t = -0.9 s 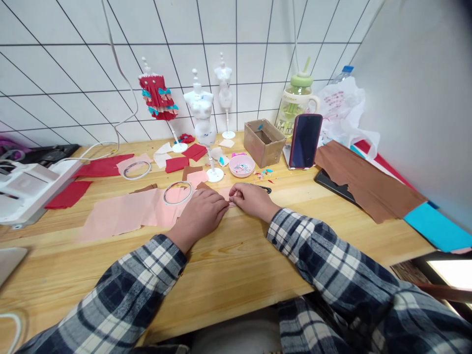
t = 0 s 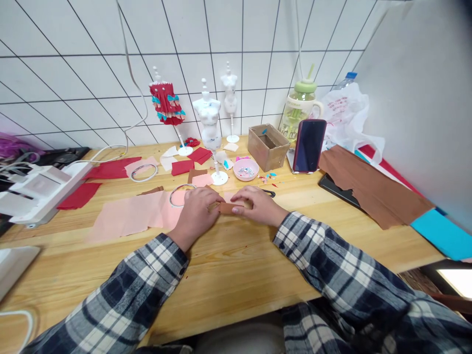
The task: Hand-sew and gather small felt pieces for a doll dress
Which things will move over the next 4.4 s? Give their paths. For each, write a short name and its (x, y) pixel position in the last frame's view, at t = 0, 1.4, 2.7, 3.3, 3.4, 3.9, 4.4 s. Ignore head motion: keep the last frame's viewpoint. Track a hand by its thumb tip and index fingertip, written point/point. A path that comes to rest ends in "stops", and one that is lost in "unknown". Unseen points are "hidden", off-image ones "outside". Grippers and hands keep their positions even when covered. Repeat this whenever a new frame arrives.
small brown felt piece: (229, 208) (233, 218) (230, 206) (230, 205) (230, 207) (235, 207) (235, 207)
left hand: (220, 205)/(224, 204) (229, 214)/(223, 207) (225, 208)/(220, 185) (230, 210)/(226, 206) (230, 210)/(227, 209) (233, 217)/(231, 215) (232, 215)/(232, 218)
right hand: (233, 210)/(232, 202) (241, 226)/(232, 219) (238, 210)/(231, 186) (239, 202)/(237, 202) (238, 203)/(235, 202) (240, 202)/(236, 199) (244, 200)/(239, 195)

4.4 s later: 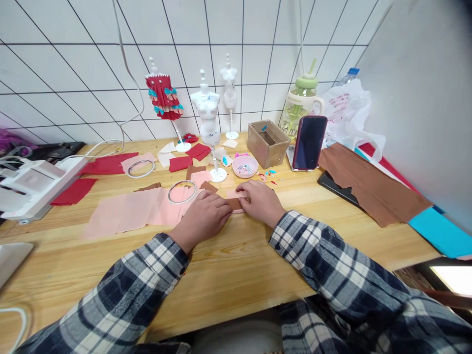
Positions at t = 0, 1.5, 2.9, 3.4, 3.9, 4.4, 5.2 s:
small pink felt piece: (231, 196) (231, 201) (228, 204) (227, 204) (229, 200) (224, 200) (226, 204)
left hand: (231, 212)/(230, 215) (230, 208)/(229, 193) (231, 208)/(224, 208) (231, 210)/(225, 213) (229, 205)/(219, 212) (209, 185)/(224, 190) (234, 208)/(231, 208)
right hand: (243, 197)/(238, 192) (236, 206)/(233, 196) (233, 205)/(233, 204) (229, 207)/(229, 203) (228, 205)/(228, 198) (238, 198)/(233, 197) (231, 203)/(232, 202)

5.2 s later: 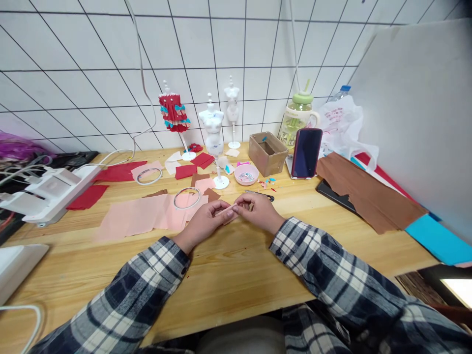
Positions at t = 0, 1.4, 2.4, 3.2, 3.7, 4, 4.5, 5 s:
small pink felt piece: (229, 209) (222, 200) (225, 201) (227, 201) (218, 204) (218, 209) (228, 200) (230, 196)
small brown felt piece: hidden (228, 207) (228, 210) (227, 215) (226, 219) (230, 219) (233, 220) (235, 215)
left hand: (236, 213)/(234, 213) (228, 203)/(230, 205) (227, 202)/(227, 207) (228, 203)/(228, 211) (214, 194)/(213, 204) (211, 193)/(208, 186) (230, 222)/(234, 215) (228, 218)/(234, 215)
right hand: (234, 209)/(235, 208) (236, 204)/(237, 203) (234, 208)/(236, 206) (236, 210)/(231, 204) (235, 214)/(230, 216) (237, 213)/(232, 213) (239, 220)/(236, 219) (240, 216)/(241, 216)

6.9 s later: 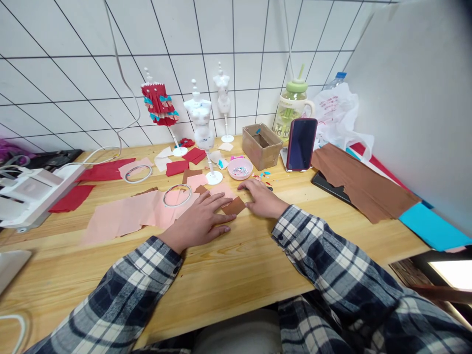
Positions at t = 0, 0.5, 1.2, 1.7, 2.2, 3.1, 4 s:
left hand: (228, 228)/(237, 219) (225, 217)/(230, 214) (223, 212)/(223, 215) (225, 215)/(228, 207) (223, 209)/(228, 198) (228, 218)/(230, 212) (223, 216)/(230, 212)
right hand: (247, 204)/(239, 190) (237, 213)/(231, 206) (235, 213)/(229, 205) (234, 209)/(229, 206) (233, 207)/(230, 206) (235, 204)/(231, 197) (231, 216)/(228, 208)

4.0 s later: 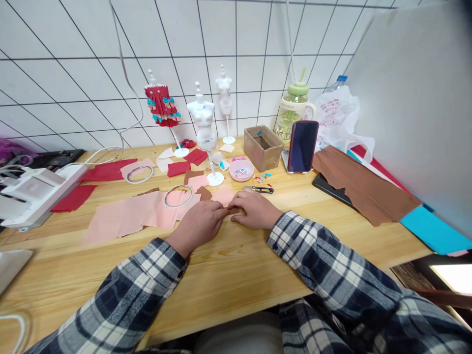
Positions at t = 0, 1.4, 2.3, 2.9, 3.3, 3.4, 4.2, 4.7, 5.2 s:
small pink felt piece: (223, 196) (226, 202) (225, 202) (228, 203) (227, 205) stops
left hand: (224, 217)/(231, 213) (223, 212)/(225, 209) (227, 221)/(230, 219) (230, 220)/(231, 219) (223, 212)/(225, 212) (223, 212)/(224, 210) (222, 210)/(224, 201) (221, 207)/(223, 197) (225, 212)/(225, 212)
right hand: (232, 217)/(229, 209) (234, 209)/(231, 209) (235, 206)/(229, 200) (239, 206)/(236, 193) (232, 217)/(229, 207) (233, 213)/(229, 207) (232, 209)/(228, 204) (233, 206)/(228, 200) (231, 205)/(229, 199)

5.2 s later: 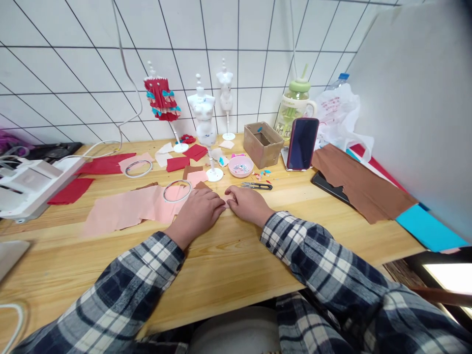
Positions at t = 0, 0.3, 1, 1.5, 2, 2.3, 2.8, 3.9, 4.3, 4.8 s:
small pink felt piece: (226, 203) (230, 202) (228, 203) (229, 203) (226, 202) (226, 205) (217, 211) (224, 201) (224, 202) (217, 201)
left hand: (224, 207)/(224, 208) (225, 207)/(222, 209) (222, 205)/(223, 206) (221, 206)/(224, 206) (224, 205)/(224, 201) (225, 206)/(222, 203) (209, 188)/(219, 212) (226, 203)/(224, 206) (223, 202)/(220, 203) (229, 203)/(226, 207)
right hand: (230, 201)/(227, 194) (233, 202)/(236, 188) (232, 209)/(229, 201) (233, 207)/(230, 204) (231, 203)/(230, 201) (230, 205)/(233, 203) (229, 206)/(225, 210) (230, 198)/(229, 197) (231, 199)/(233, 201) (226, 202)/(227, 201)

